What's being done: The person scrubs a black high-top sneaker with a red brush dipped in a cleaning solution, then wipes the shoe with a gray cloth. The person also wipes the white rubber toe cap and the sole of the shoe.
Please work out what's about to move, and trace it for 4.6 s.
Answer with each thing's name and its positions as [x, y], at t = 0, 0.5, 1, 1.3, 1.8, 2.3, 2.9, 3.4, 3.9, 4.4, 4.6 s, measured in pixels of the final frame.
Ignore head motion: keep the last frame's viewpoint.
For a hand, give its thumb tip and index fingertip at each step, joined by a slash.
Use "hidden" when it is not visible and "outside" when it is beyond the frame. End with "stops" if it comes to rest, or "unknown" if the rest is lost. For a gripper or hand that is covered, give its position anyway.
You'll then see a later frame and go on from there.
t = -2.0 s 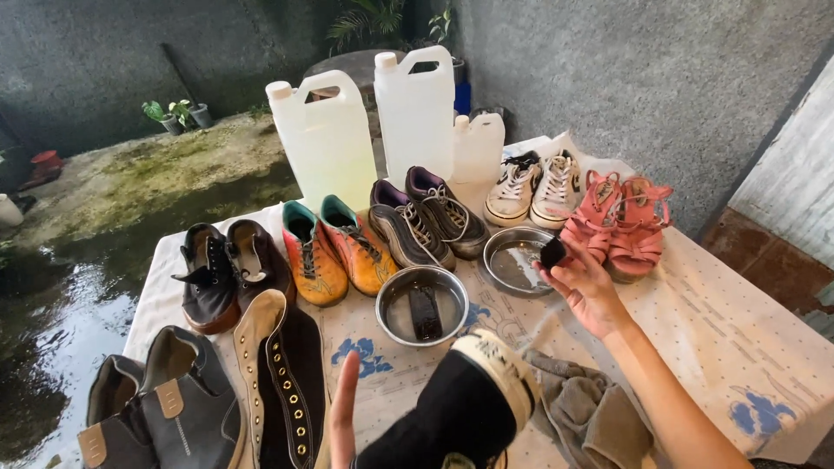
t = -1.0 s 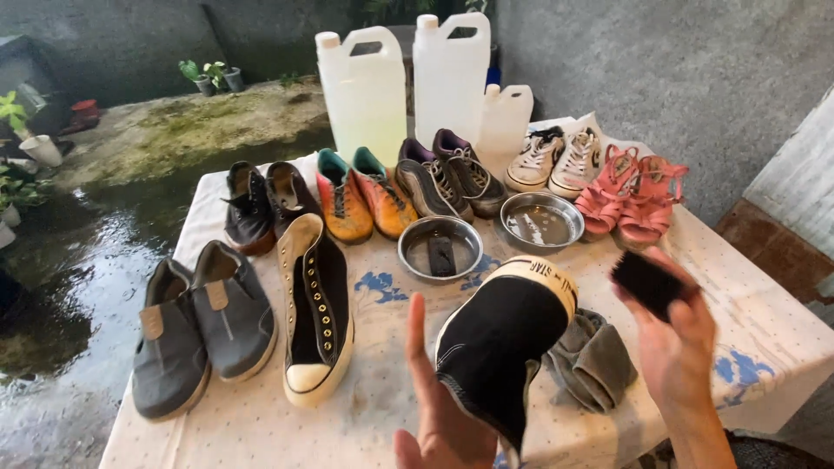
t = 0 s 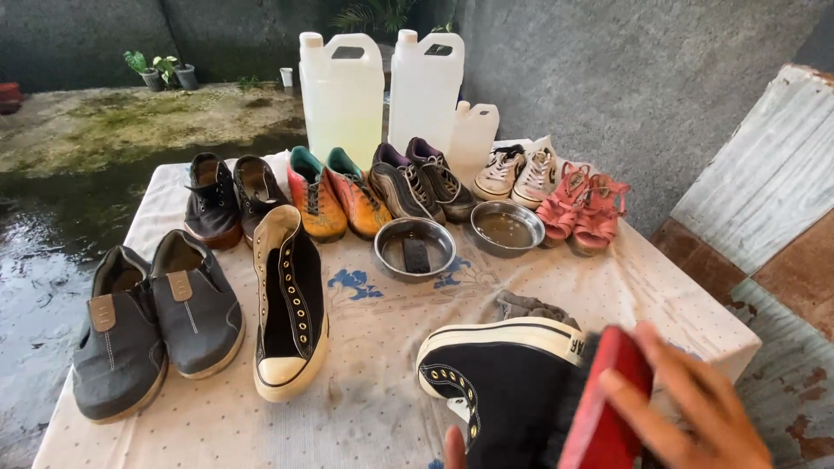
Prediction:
black high-top sneaker: [518, 381] [501, 381] [523, 396] [530, 393] [530, 402] [514, 404] [579, 436] [510, 315] [486, 331] [501, 348] [501, 333]
red brush with black bristles: [605, 401] [595, 393] [598, 413] [606, 407] [596, 411] [587, 354] [555, 334] [566, 234] [476, 280] [508, 283] [532, 267]
right hand: outside/[611, 376] [560, 454]/[585, 364] [564, 441]/[602, 359] [584, 438]/[615, 349] [570, 445]/[597, 353] [553, 410]/[581, 323] [548, 362]/[553, 272] [515, 273]/[536, 215] [455, 297]/[481, 224] [491, 296]/[515, 233] [499, 294]/[524, 231]

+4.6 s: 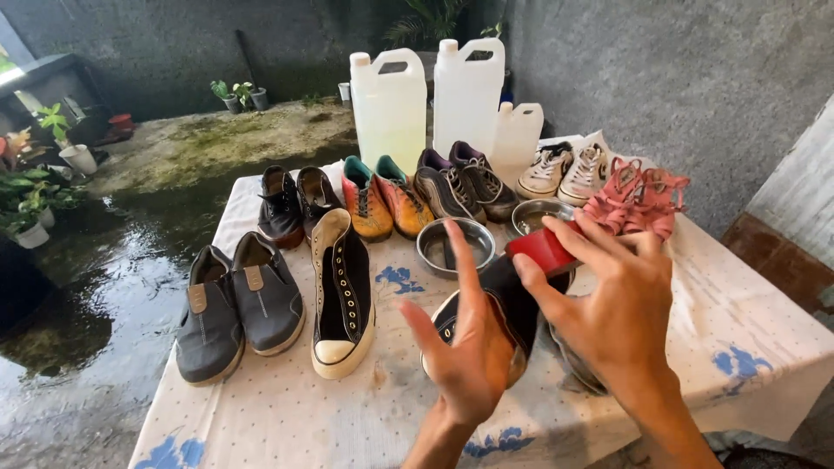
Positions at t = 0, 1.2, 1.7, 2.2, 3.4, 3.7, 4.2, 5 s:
black high-top sneaker: [506, 306] [484, 303] [496, 304] [486, 295] [484, 320] [487, 320] [470, 308] [471, 312]
red brush with black bristles: [542, 251] [526, 298] [554, 264] [531, 305] [532, 291] [539, 286] [516, 316] [530, 310]
left hand: [403, 302]/[459, 215] [369, 339]/[447, 229] [359, 348]/[443, 233] [346, 345]/[440, 237] [365, 354]/[460, 250] [362, 350]/[461, 245] [346, 353]/[443, 248] [343, 363]/[431, 246]
right hand: [508, 275]/[537, 219] [511, 319]/[539, 250] [518, 301]/[550, 239] [517, 317]/[557, 249] [509, 331]/[531, 259] [511, 325]/[533, 261] [511, 319]/[537, 251] [535, 306]/[555, 240]

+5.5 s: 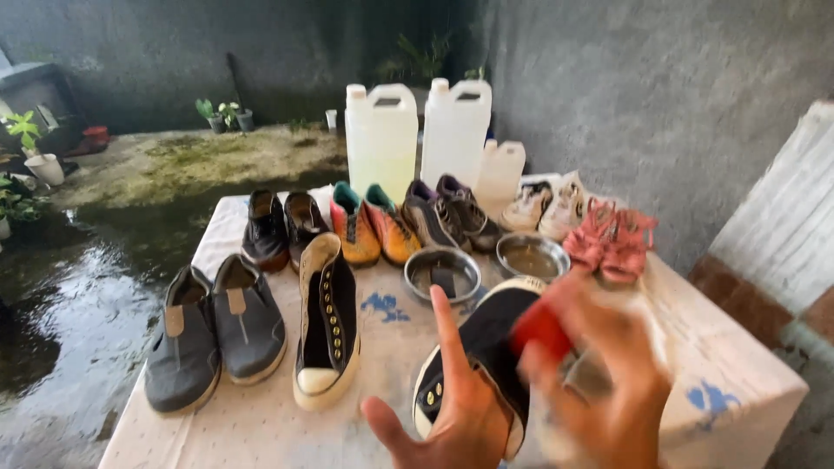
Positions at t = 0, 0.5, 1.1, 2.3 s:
black high-top sneaker: [485, 341] [491, 348] [472, 369] [486, 360]
red brush with black bristles: [543, 328] [555, 304] [533, 323] [543, 327]
left hand: [352, 393]/[446, 282] [366, 408]/[460, 289] [393, 403]/[495, 303] [567, 466]/[598, 450]
right hand: [521, 358]/[552, 294] [531, 341]/[553, 285] [529, 346]/[519, 284] [543, 367]/[520, 295]

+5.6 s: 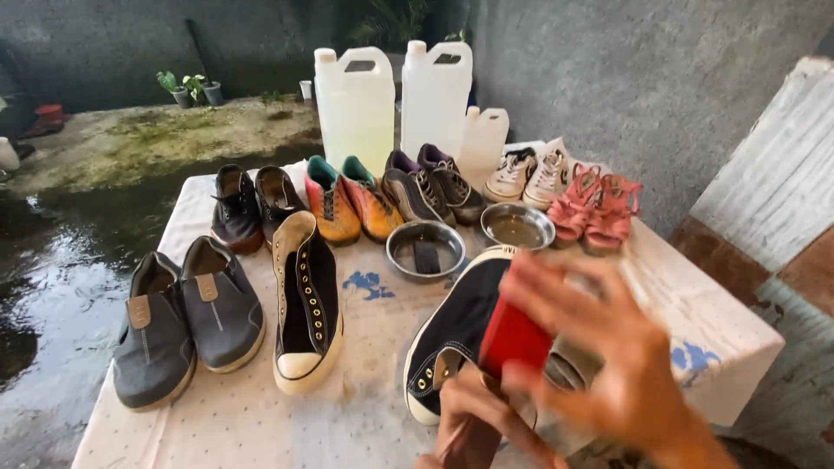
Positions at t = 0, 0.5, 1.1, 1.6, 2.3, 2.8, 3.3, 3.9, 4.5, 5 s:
black high-top sneaker: [463, 326] [471, 330] [469, 329] [459, 325] [457, 341] [473, 331] [456, 311] [458, 305] [460, 311] [485, 328]
red brush with black bristles: [516, 332] [535, 276] [529, 291] [511, 334] [502, 342] [530, 277] [497, 342] [481, 326] [494, 304] [622, 230]
left hand: [594, 341]/[604, 328] outside [498, 452]/[529, 451] [518, 440]/[538, 432] [493, 448]/[549, 428] [440, 447]/[537, 437] [381, 394]/[422, 266] [349, 402]/[405, 276] [339, 401]/[397, 271] [319, 359]/[386, 260]
right hand: [511, 361]/[522, 268] [522, 304]/[535, 238] [510, 328]/[529, 249] [510, 341]/[525, 258] [497, 363]/[499, 269] [505, 333]/[518, 249] [493, 351]/[514, 270] [477, 331]/[504, 255] [488, 320]/[512, 244] [612, 274]/[621, 219]

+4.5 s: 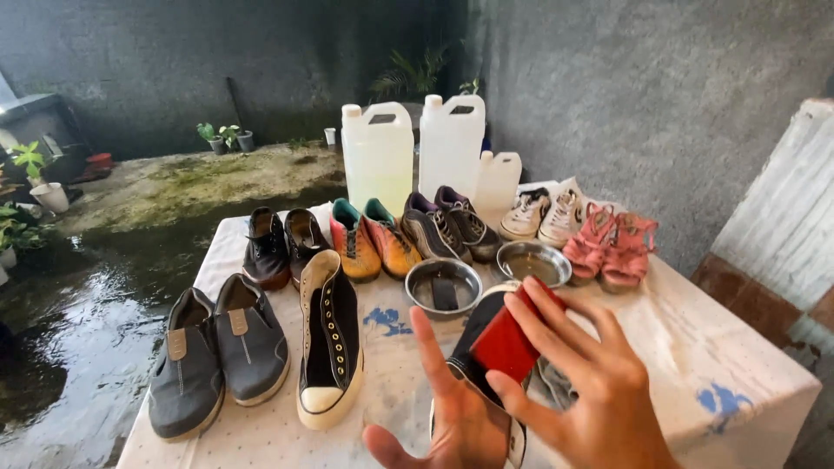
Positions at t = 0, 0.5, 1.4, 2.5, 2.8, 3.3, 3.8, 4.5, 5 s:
black high-top sneaker: [480, 345] [503, 363] [520, 365] [509, 384] [507, 388] [510, 375] [530, 334] [514, 355] [519, 330]
red brush with black bristles: [511, 339] [631, 271] [636, 358] hidden hidden hidden [627, 359] stops
gray cloth: [555, 383] [555, 383] [555, 383] [565, 342] [555, 337] [553, 345] [528, 382] [575, 332] [539, 382]
left hand: [368, 427]/[421, 307] [347, 389]/[410, 296] [430, 348]/[437, 277] [415, 439]/[449, 322] [391, 416]/[442, 319] [398, 395]/[472, 292] [412, 393]/[461, 295] [479, 344]/[424, 284] [427, 343]/[461, 274]
right hand: [506, 355]/[527, 283] [626, 312]/[632, 260] [624, 373]/[642, 348] [563, 360]/[551, 299] [547, 341]/[547, 324] [548, 374]/[529, 333] [500, 409]/[498, 389] [583, 338]/[597, 297] [554, 419]/[524, 357]

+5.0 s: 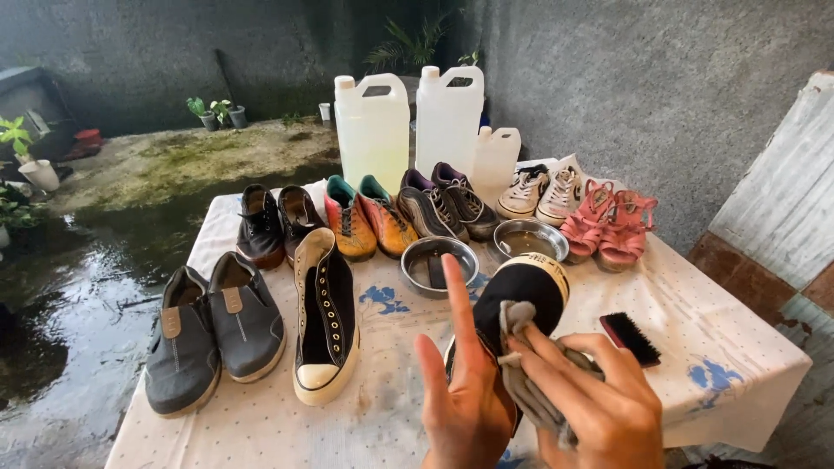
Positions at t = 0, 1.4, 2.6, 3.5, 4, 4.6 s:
black high-top sneaker: [515, 313] [516, 359] [507, 344] [490, 328] [505, 319] [493, 345]
gray cloth: [534, 365] [556, 351] [610, 320] [516, 424] [524, 383] [555, 306]
left hand: [419, 326]/[456, 255] [435, 334]/[452, 271] [366, 368]/[443, 275] [348, 375]/[430, 270] [379, 383]/[453, 283] [374, 393]/[440, 295]
right hand: [548, 401]/[519, 340] [583, 397]/[540, 325] [596, 348]/[579, 303] [515, 443]/[491, 425] [499, 420]/[484, 340] [558, 328]/[538, 265]

